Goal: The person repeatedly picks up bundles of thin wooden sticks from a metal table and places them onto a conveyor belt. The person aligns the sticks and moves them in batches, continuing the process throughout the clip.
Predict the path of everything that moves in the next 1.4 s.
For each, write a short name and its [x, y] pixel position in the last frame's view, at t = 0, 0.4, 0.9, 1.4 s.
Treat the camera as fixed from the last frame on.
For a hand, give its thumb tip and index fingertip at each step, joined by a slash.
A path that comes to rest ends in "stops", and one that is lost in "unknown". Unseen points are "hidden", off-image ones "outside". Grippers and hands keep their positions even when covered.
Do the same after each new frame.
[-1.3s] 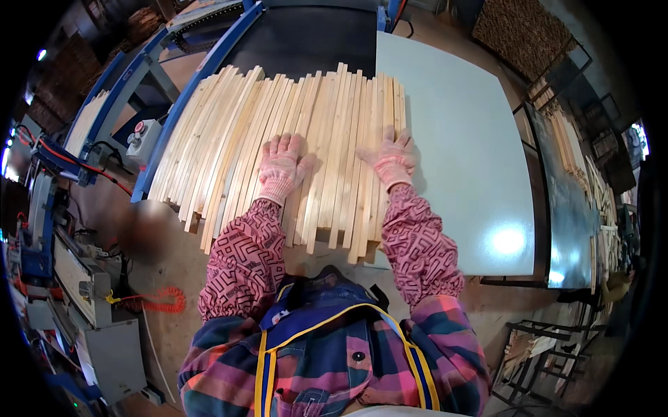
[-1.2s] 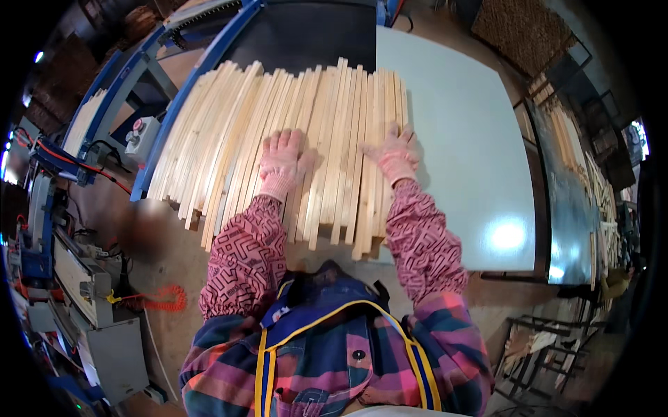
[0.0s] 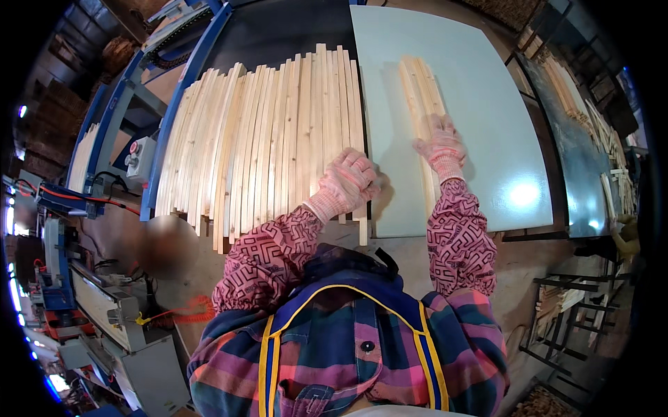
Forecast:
small bundle of wooden sticks: [431, 130] [430, 129] [423, 108] hidden
left hand: [373, 192]/[368, 180] [293, 164]/[282, 136] [147, 153]/[132, 154] [169, 160]/[151, 154]
right hand: [417, 143]/[436, 116] [423, 143]/[437, 117] [426, 124]/[426, 106] [420, 136]/[432, 115]

